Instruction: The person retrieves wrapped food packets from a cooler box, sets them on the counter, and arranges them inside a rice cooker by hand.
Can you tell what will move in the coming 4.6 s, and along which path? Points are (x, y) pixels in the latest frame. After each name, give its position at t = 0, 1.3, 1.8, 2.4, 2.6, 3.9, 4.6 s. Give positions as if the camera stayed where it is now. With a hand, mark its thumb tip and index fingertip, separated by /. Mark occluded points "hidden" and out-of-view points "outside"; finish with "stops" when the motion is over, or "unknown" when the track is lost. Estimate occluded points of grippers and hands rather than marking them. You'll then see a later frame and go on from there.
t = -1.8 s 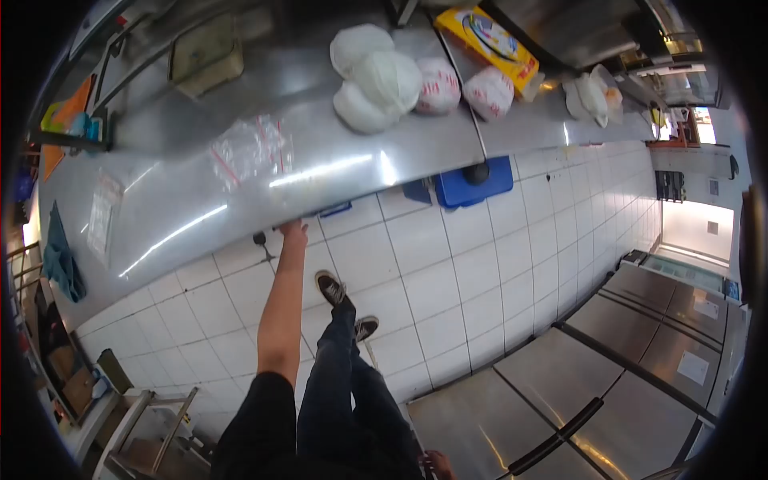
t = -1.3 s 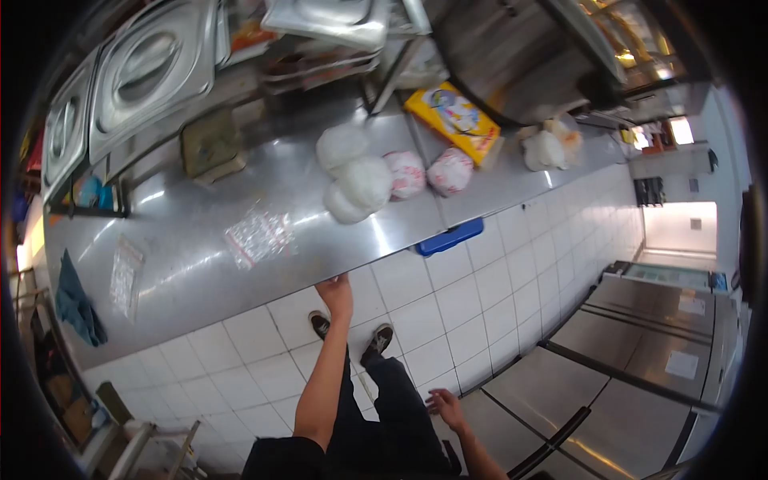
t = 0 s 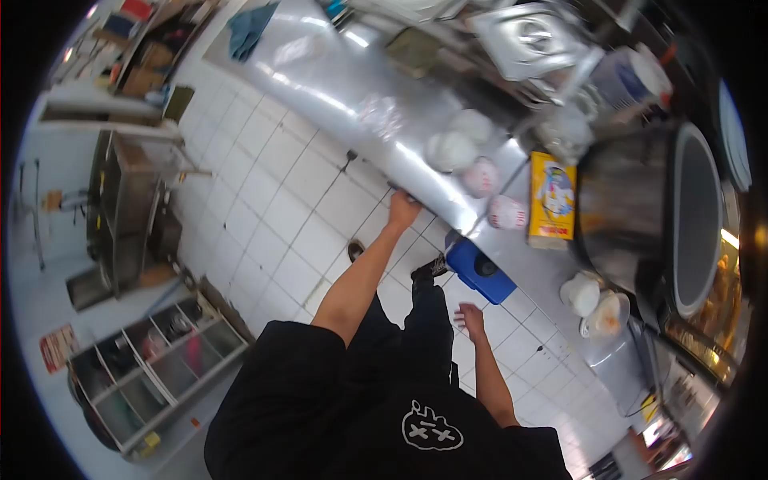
blue cooler lid with white underside: hidden (453, 173) (444, 161) (462, 159) stops
left hand: (424, 200)/(420, 188) (406, 198)/(398, 174) (368, 178)/(378, 182) (377, 159)/(391, 167) (355, 198)/(357, 185) (338, 266)/(338, 262) (338, 267)/(337, 262)
right hand: (462, 306)/(459, 305) (385, 216)/(388, 214) (396, 126)/(398, 126) (446, 140)/(448, 132) (452, 140)/(457, 131) (444, 107)/(442, 110) (438, 100)/(435, 103)

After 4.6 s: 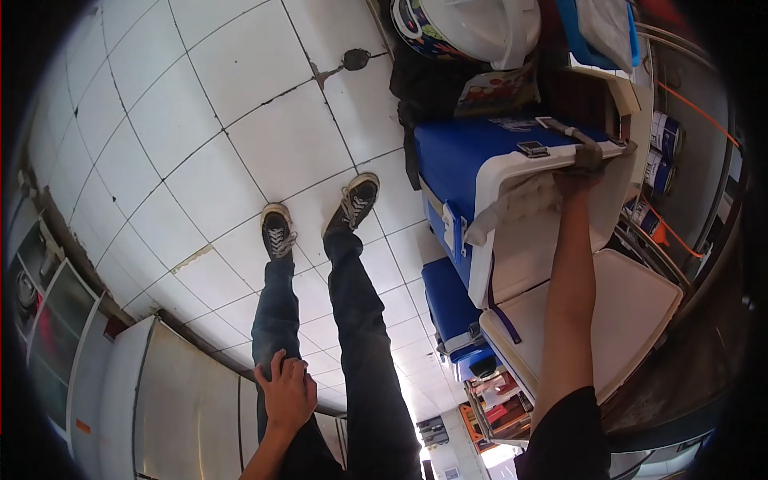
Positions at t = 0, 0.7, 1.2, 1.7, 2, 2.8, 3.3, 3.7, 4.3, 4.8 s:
red-printed wrapped rice packet: hidden hidden hidden hidden hidden hidden hidden outside outside (659, 400)
red-printed wrapped rice packet: hidden hidden hidden hidden hidden hidden hidden outside outside (566, 439)
red-printed wrapped rice packet: hidden hidden hidden hidden hidden hidden (587, 229) outside outside (571, 456)
left hand: (307, 380)/(303, 367) (311, 379)/(307, 368) (314, 379)/(310, 367) (309, 376)/(304, 366) (309, 376)/(303, 365) (309, 376)/(303, 364) (287, 388)/(286, 379) (186, 436)/(188, 425) outside (655, 433)/(677, 401)
right hand: (597, 160)/(576, 139) (599, 169)/(580, 151) (567, 165)/(575, 159) (556, 161)/(568, 153) (554, 158)/(569, 150) (583, 164)/(586, 154) (607, 251)/(607, 219) outside outside (580, 452)/(574, 438)

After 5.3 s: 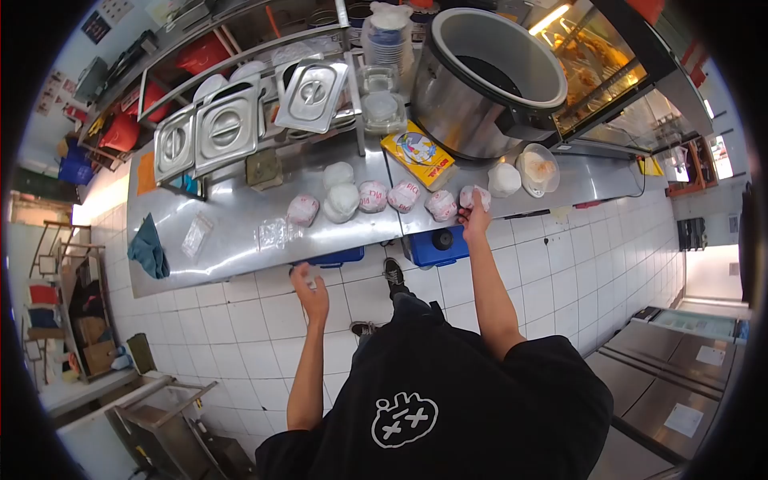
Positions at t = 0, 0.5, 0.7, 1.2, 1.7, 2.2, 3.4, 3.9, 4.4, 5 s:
blue cooler lid with white underside: (330, 257) (330, 257) (314, 252) (324, 221) (343, 209) (354, 208) stops
left hand: (318, 279)/(308, 266) (329, 328)/(331, 327) (301, 269)/(294, 270) (299, 261)/(301, 260) (311, 258)/(323, 253) (366, 309)/(364, 307) (361, 313)/(365, 312) stops
right hand: (474, 191)/(472, 195) (420, 293)/(418, 292) (372, 320)/(371, 317) (294, 262)/(294, 260) (334, 186)/(343, 182) (345, 182)/(345, 166) (320, 175)/(321, 178) (323, 164)/(316, 165) (300, 184)/(296, 189) (305, 183)/(303, 183)

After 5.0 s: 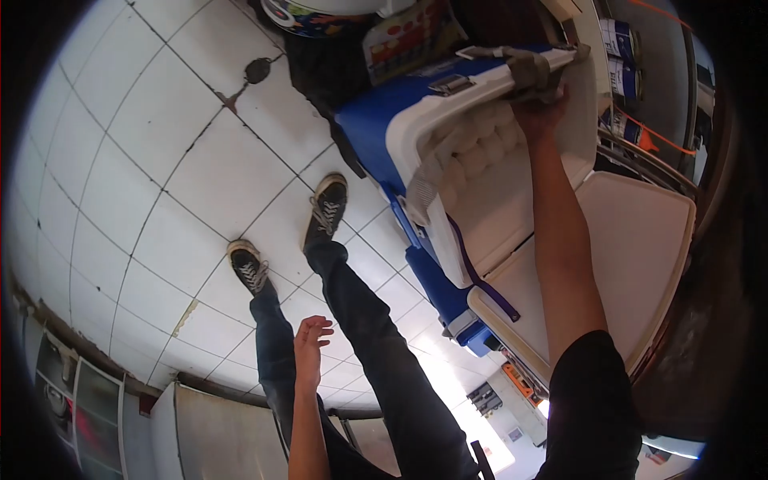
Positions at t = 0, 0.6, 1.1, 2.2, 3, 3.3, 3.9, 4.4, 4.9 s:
red-printed wrapped rice packet: hidden hidden (383, 220) outside (653, 450) (688, 398) (667, 374) stops
red-printed wrapped rice packet: hidden hidden (432, 254) outside (646, 460) (681, 405) (674, 358) (671, 366) (648, 383)
red-printed wrapped rice packet: hidden (551, 119) (465, 268) outside (645, 462) (679, 411) (673, 359) (670, 367) (651, 381)
left hand: (316, 322)/(323, 319) (294, 345)/(300, 339) outside outside/(573, 477) (645, 479)/(663, 459) (664, 456)/(665, 446) (669, 434)/(668, 425) (673, 431)/(671, 421) (667, 438)/(666, 428)
right hand: (566, 85)/(539, 64) (577, 135)/(554, 104) (493, 253)/(451, 230) outside (653, 448)/(658, 459) (686, 407)/(688, 398) (677, 364)/(672, 352) (676, 369)/(672, 356) (652, 391)/(657, 360)

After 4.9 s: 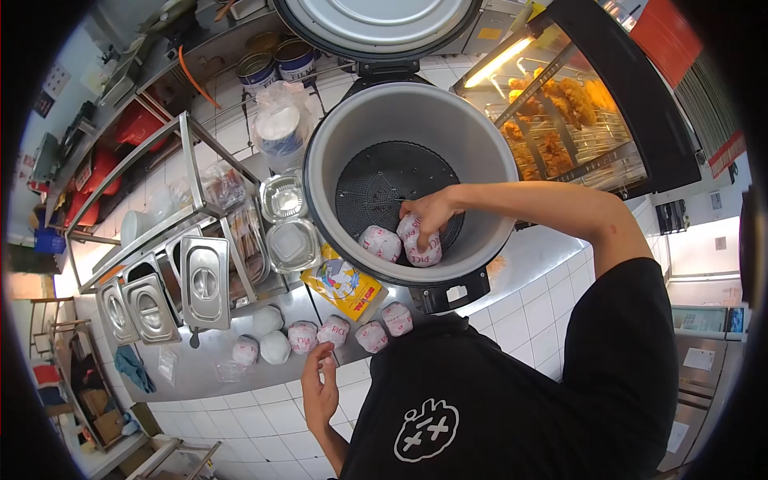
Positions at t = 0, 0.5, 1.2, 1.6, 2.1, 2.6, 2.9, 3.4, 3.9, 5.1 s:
red-printed wrapped rice packet: (371, 336) (371, 336) (371, 336) (371, 336) (371, 336) (369, 335) (374, 340) (356, 368) (437, 218) (422, 247)
red-printed wrapped rice packet: (397, 318) (397, 318) (397, 318) (397, 318) (397, 318) (397, 318) (397, 318) (428, 326) (504, 341) (455, 229)
red-printed wrapped rice packet: (421, 239) (431, 247) (428, 241) (427, 242) (452, 215) (447, 226) (447, 226) (447, 226) (447, 226) hidden
left hand: (330, 358)/(331, 346) (341, 364)/(339, 352) (341, 371)/(339, 359) (341, 369)/(338, 356) (336, 376)/(328, 365) (379, 346)/(372, 319) (383, 353)/(376, 327) (377, 384)/(363, 349) (465, 244)/(441, 212) (401, 242)/(396, 228)
right hand: (423, 250)/(403, 218) (431, 261)/(398, 229) (427, 243)/(402, 229) (418, 253)/(399, 239) (456, 224)/(433, 216) (433, 230)/(415, 207) (453, 418)/(434, 402) (400, 334)/(381, 324) (521, 373)/(485, 332) (461, 252)/(453, 230)

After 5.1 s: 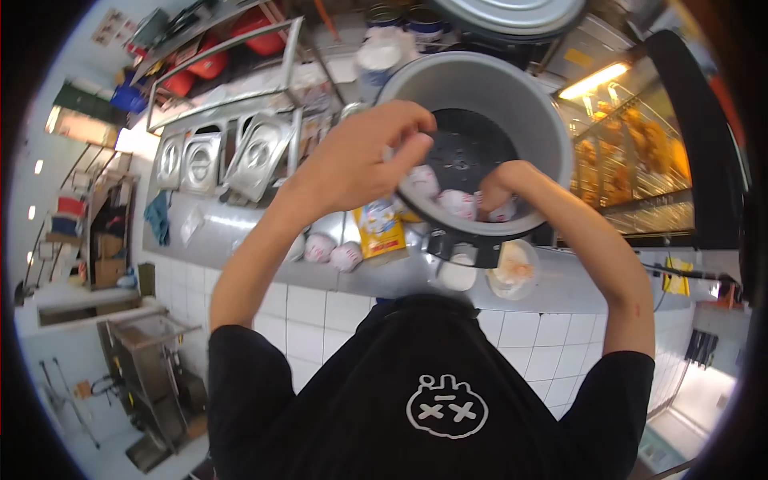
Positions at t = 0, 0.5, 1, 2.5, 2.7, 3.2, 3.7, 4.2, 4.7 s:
red-printed wrapped rice packet: (319, 248) (319, 248) (319, 248) (319, 248) (319, 248) (335, 257) (353, 206) (504, 199) (503, 203)
red-printed wrapped rice packet: (347, 256) (350, 255) (352, 201) (422, 185) stops
left hand: (418, 141)/(421, 134) (353, 275)/(353, 241) (357, 242)/(383, 166) (444, 135)/(447, 124) (302, 204)/(297, 195) (343, 270)/(341, 240) (370, 233)/(378, 179) (515, 211)/(518, 192) (503, 190)/(515, 183)
right hand: (489, 224)/(493, 206) (417, 172)/(406, 131) (477, 334)/(454, 302) (481, 314)/(471, 293) (484, 398)/(451, 388) (493, 455)/(476, 452) (544, 404)/(519, 395) (553, 381)/(541, 362) (544, 342)/(534, 322)

